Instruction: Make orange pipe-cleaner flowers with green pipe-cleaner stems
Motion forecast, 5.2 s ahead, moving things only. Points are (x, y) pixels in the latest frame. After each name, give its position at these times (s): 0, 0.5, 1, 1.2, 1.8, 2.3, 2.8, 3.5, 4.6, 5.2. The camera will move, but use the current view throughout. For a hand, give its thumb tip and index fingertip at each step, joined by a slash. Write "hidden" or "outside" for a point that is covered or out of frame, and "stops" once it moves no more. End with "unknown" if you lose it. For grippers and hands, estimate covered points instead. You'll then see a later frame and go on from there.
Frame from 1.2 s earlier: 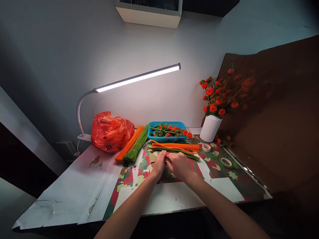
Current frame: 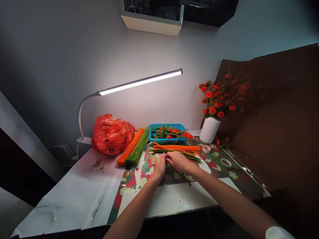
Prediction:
orange pipe-cleaner flower with green stem: (167, 161) (168, 161) (174, 163) (175, 166) (171, 155) (174, 157) (175, 157) (177, 165) (176, 162) (173, 158)
left hand: (166, 152)/(166, 160) (169, 153)/(171, 160) (173, 157)/(176, 153) (175, 163)/(179, 158) (172, 154)/(173, 153) (176, 161)/(175, 154) (177, 161)/(175, 152) (179, 171)/(180, 159) (178, 167)/(179, 160) (173, 156)/(175, 157)
right hand: (167, 159)/(167, 160) (166, 159)/(170, 163) (168, 162)/(172, 165) (170, 167)/(175, 168) (176, 154)/(177, 159) (175, 158)/(177, 161) (177, 160)/(177, 162) (178, 169)/(176, 170) (177, 165)/(176, 167) (172, 159)/(176, 163)

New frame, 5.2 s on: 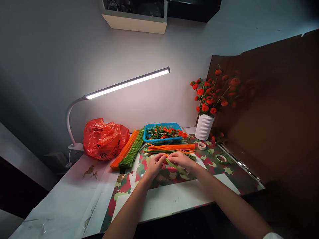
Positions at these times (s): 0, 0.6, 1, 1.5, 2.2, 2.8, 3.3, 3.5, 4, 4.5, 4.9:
left hand: (167, 156)/(170, 158) (166, 157)/(169, 154) (171, 161)/(172, 165) (169, 158)/(170, 161) (166, 158)/(165, 153) (169, 160)/(168, 154) (168, 160)/(168, 156) stops
right hand: (166, 159)/(170, 163) (169, 151)/(169, 156) (166, 151)/(171, 158) (173, 144)/(170, 145) (165, 157)/(164, 157) (168, 157)/(170, 152) (168, 155)/(172, 148) (169, 155)/(173, 147) (168, 157)/(172, 155) (168, 158)/(172, 155) (171, 159)/(171, 157)

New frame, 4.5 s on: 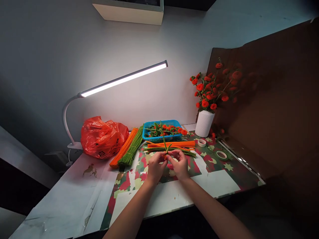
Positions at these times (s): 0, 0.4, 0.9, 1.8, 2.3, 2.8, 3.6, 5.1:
left hand: (166, 159)/(167, 154) (169, 158)/(168, 154) (165, 153)/(163, 156) (166, 154)/(164, 158) (168, 155)/(165, 157) (168, 156)/(166, 157) (171, 157)/(172, 160) (167, 154)/(167, 151)
right hand: (167, 155)/(171, 153) (170, 156)/(170, 154) (169, 158)/(166, 158) (169, 156)/(167, 159) (169, 155)/(169, 158) (169, 155)/(169, 160) (172, 152)/(169, 153) (172, 155)/(173, 151)

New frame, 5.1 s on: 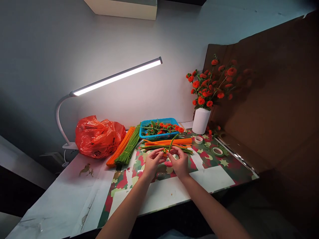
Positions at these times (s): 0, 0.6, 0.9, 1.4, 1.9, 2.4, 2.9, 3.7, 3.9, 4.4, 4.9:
left hand: (164, 152)/(164, 149) (165, 153)/(164, 152) (166, 153)/(165, 151) (165, 152)/(166, 151) (165, 152)/(166, 155) (165, 152)/(163, 154) (167, 155)/(167, 153) (164, 151)/(166, 155) (166, 154)/(165, 154) (166, 153)/(166, 157) (168, 155)/(168, 160)
right hand: (168, 153)/(169, 149) (168, 156)/(165, 155) (167, 154)/(166, 153) (167, 155)/(167, 154) (169, 157)/(165, 157) (168, 156)/(165, 157) (169, 155)/(169, 153) (169, 156)/(166, 156) (171, 156)/(167, 157) (171, 155)/(168, 155) (170, 153)/(173, 155)

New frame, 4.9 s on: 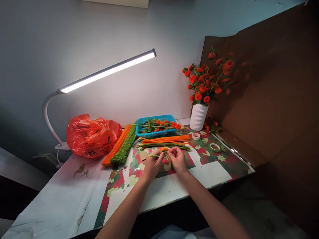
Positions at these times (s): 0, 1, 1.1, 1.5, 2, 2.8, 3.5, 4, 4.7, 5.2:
orange pipe-cleaner flower with green stem: (165, 151) (164, 151) (164, 151) (163, 151) (162, 151) (162, 150) (165, 152) (164, 159) (166, 152) (166, 151)
left hand: (165, 153)/(165, 158) (164, 153)/(162, 156) (164, 154)/(162, 157) (163, 152)/(160, 155) (163, 152)/(160, 154) (161, 151)/(160, 155) (165, 153)/(164, 155) (165, 152)/(167, 155) (164, 152)/(165, 149) (164, 151)/(163, 149)
right hand: (167, 151)/(170, 152) (167, 153)/(174, 154) (167, 153)/(173, 155) (166, 153)/(169, 152) (165, 154)/(165, 156) (166, 155)/(164, 153) (164, 155)/(167, 158) (166, 153)/(162, 150) (169, 153)/(168, 152) (168, 152)/(169, 152)

